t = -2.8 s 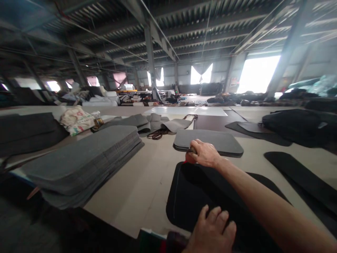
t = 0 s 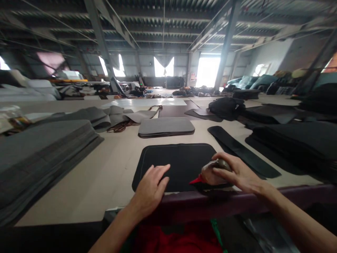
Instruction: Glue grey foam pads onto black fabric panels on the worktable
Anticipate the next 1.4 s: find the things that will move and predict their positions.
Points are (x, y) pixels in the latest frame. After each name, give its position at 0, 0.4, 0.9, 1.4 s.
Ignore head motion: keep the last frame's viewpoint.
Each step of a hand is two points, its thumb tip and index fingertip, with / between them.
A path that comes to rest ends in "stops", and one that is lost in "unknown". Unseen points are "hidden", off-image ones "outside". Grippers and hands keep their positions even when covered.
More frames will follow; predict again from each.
glue bottle with red nozzle: (213, 174) (180, 170) (160, 167) (163, 160)
left hand: (166, 178)/(171, 168) (128, 182)/(135, 175) (127, 185)/(135, 172) (126, 185)/(135, 173)
right hand: (214, 169)/(214, 164) (180, 166)/(181, 162) (159, 164)/(160, 160) (163, 156)/(165, 153)

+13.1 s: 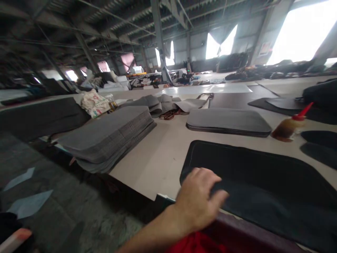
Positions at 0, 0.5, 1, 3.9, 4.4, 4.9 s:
glue bottle with red nozzle: (289, 127) (289, 127) (289, 127) (289, 126) (280, 142) (264, 171)
long black fabric strip: (263, 207) (264, 208) (254, 203) hidden hidden (244, 203)
left hand: (225, 196)/(221, 182) outside/(257, 194) (205, 221)/(192, 174) unknown

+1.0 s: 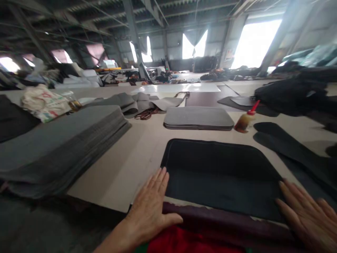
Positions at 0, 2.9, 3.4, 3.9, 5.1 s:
glue bottle with red nozzle: (246, 120) (245, 120) (238, 134) (225, 163) (176, 179)
right hand: (297, 220)/(269, 200) (241, 125)/(249, 119) unknown

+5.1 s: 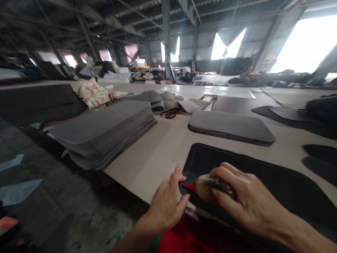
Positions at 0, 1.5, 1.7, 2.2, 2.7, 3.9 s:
glue bottle with red nozzle: (211, 188) (207, 185) (205, 186) (211, 188) (257, 204) outside
left hand: (184, 196)/(178, 165) (184, 195)/(181, 166) (184, 195)/(180, 166) (184, 197)/(183, 168) (186, 195)/(186, 170) (187, 192)/(184, 171)
right hand: (217, 187)/(213, 187) (216, 185)/(213, 187) (214, 185)/(211, 187) (224, 186)/(221, 187) (269, 200)/(273, 204) unknown

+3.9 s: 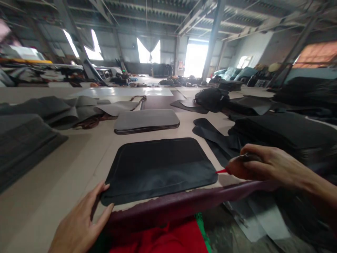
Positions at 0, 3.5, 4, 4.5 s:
grey foam pad: (16, 135) outside outside outside

